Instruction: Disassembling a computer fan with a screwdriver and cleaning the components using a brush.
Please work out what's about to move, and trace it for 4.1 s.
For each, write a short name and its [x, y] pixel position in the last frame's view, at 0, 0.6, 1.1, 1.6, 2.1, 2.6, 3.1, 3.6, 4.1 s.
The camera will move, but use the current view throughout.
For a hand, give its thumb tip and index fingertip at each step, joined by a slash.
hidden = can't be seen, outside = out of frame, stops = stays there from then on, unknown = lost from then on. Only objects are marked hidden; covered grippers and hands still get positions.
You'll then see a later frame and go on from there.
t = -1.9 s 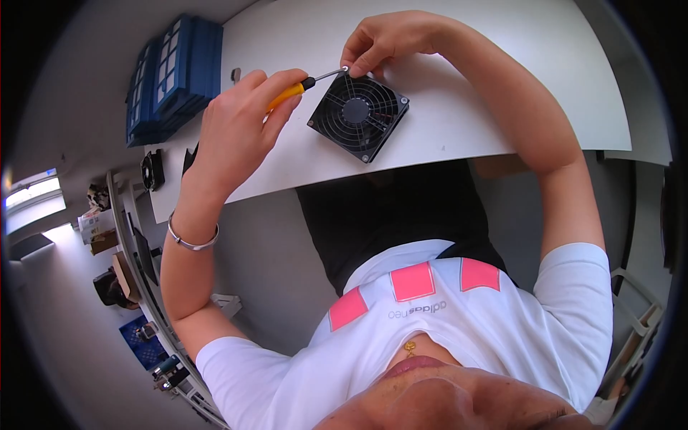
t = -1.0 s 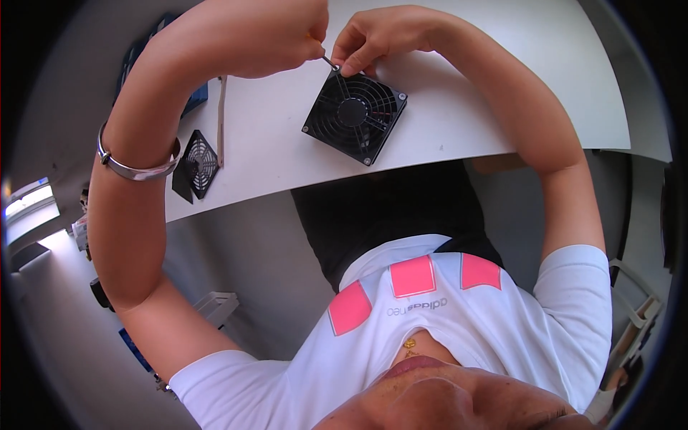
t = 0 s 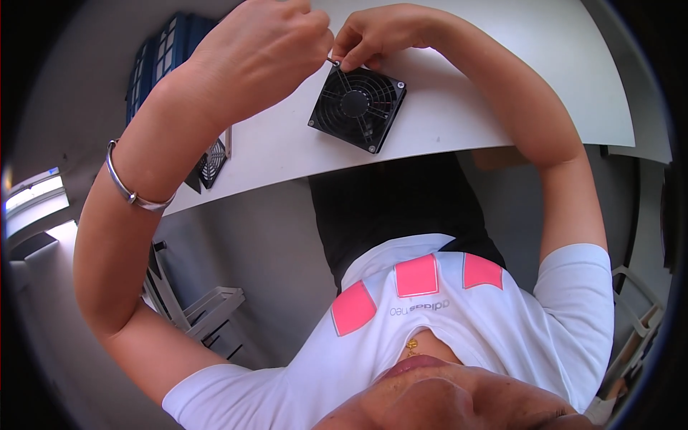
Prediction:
black computer fan with wire grille: [357, 106] [358, 108] [363, 106] [363, 106] [363, 105] [369, 105] [366, 107] [370, 107] [372, 108]
yellow-handled screwdriver: [328, 59] [315, 49] [319, 51] [332, 58] [330, 41] [340, 25] [311, 12] [307, 14] [303, 15]
left hand: [311, 50]/[302, 41] [308, 48]/[305, 31] [328, 34]/[322, 22] [317, 27]/[308, 26] [330, 17]/[326, 15] [339, 20]/[331, 7] [327, 3]/outside [328, 30]/outside [323, 10]/outside
right hand: [339, 73]/[341, 74] [345, 74]/[349, 72] [348, 71]/[353, 68] [347, 74]/[348, 68] [349, 72]/[350, 69] [350, 75]/[356, 66] stops

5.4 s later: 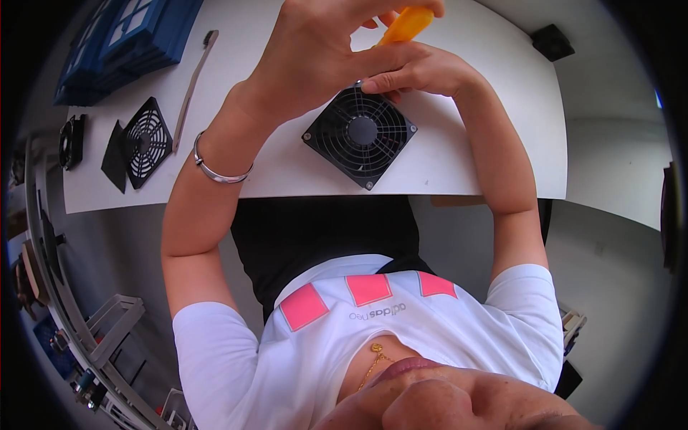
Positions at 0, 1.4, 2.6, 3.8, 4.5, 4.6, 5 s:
black computer fan with wire grille: [360, 134] [364, 134] [381, 120] stops
yellow-handled screwdriver: [398, 32] [392, 24] [385, 21] [378, 19] [355, 19] [350, 20] [329, 38]
left hand: [418, 53]/[427, 8] [400, 30]/outside [413, 45]/[415, 15] [400, 22]/outside [413, 35]/[359, 6] [407, 28]/[352, 7] outside
right hand: [356, 92]/[359, 87] [355, 87]/[357, 80] [356, 100]/[354, 83] [356, 89]/[348, 79] stops

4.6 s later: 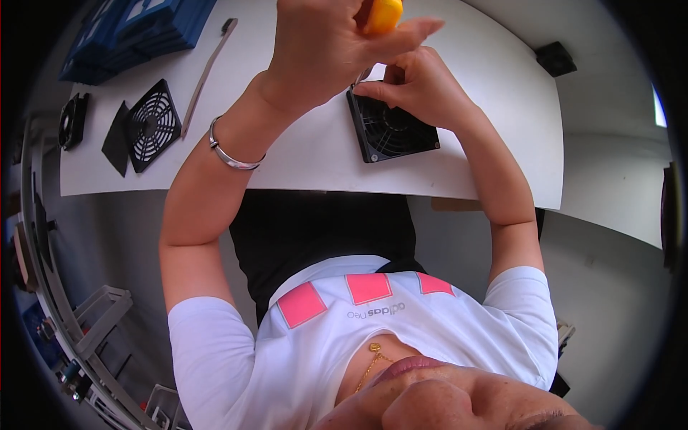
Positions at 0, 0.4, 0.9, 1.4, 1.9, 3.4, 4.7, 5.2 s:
yellow-handled screwdriver: [380, 21] [357, 36] [358, 43] [361, 43] [370, 40] [395, 39] [399, 43] [400, 51]
left hand: [432, 35]/[382, 10] outside outside outside [422, 15]/[379, 2] [423, 47]/[443, 18] [419, 45]/[440, 10] [414, 54]/[439, 22]

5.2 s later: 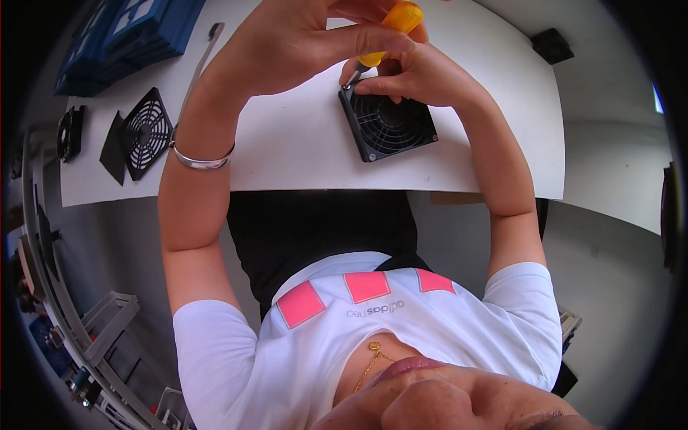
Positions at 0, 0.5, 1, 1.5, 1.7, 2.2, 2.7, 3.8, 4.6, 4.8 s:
yellow-handled screwdriver: [381, 44] [379, 39] [380, 38] [365, 36] [369, 38] [374, 36] [363, 38] [360, 39] [370, 36] [365, 40]
left hand: [395, 46]/[419, 11] [394, 41]/[406, 12] [398, 39]/[410, 9] [398, 22]/outside [392, 24]/outside [402, 35]/[404, 2] [398, 22]/outside [396, 12]/outside [389, 4]/outside [396, 11]/outside

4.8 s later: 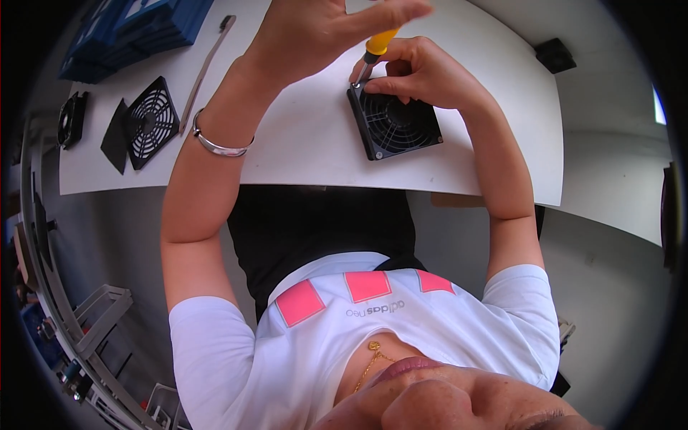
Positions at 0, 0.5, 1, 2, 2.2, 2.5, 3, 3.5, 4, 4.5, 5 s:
black computer fan with wire grille: [393, 117] [395, 117] [394, 117] [394, 117] [393, 111] [369, 117] [361, 118] [363, 119] [367, 118] [371, 117] [374, 114]
yellow-handled screwdriver: [381, 39] [377, 37] [388, 45] [387, 30] [389, 27] [347, 47] [345, 68] [343, 72] [341, 76] hidden hidden
left hand: [413, 13]/outside [403, 14]/outside [407, 31]/[424, 13] [414, 6]/outside outside [337, 30]/[307, 24] [323, 67]/[291, 67] [311, 83]/[322, 71] [320, 72]/[293, 79] [293, 85]/[320, 70] [318, 79]/[298, 85]
right hand: [364, 90]/[362, 79] [365, 90]/[362, 79] [364, 90]/[364, 79] [368, 65]/[357, 69] [370, 44]/[356, 41] [350, 53]/[342, 53] [340, 54]/[335, 57] [339, 55]/[330, 58] [344, 53]/[332, 58] stops

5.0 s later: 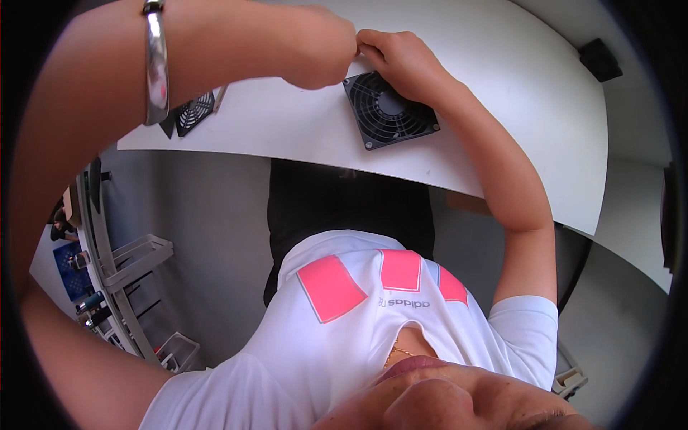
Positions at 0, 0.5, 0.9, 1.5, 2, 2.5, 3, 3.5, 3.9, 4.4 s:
black computer fan with wire grille: [390, 106] [394, 106] [396, 106] [388, 99] [412, 83] [459, 35] [448, 34] [453, 35] [450, 35] [439, 32]
yellow-handled screwdriver: hidden hidden hidden [309, 21] [307, 51] [290, 57] stops
long-handled cleaning brush: [220, 98] [220, 98] [220, 98] [220, 98] [220, 98] [220, 98] [224, 60] [215, 61] [161, 103] [146, 121]
left hand: [323, 72]/[308, 77] [317, 68]/[303, 65] [316, 72]/[306, 76] [297, 36]/[299, 24] [314, 58]/[314, 40] [282, 65]/[273, 42] [230, 73]/[228, 64] [242, 75]/[225, 72] [180, 118]/[173, 118] [190, 102]/[188, 101]
right hand: [362, 46]/[355, 49] [369, 47]/[361, 49] [370, 47]/[363, 49] [352, 62]/[355, 61] [382, 45]/[388, 48] outside/[462, 2] outside outside outside [451, 2]/[456, 1]

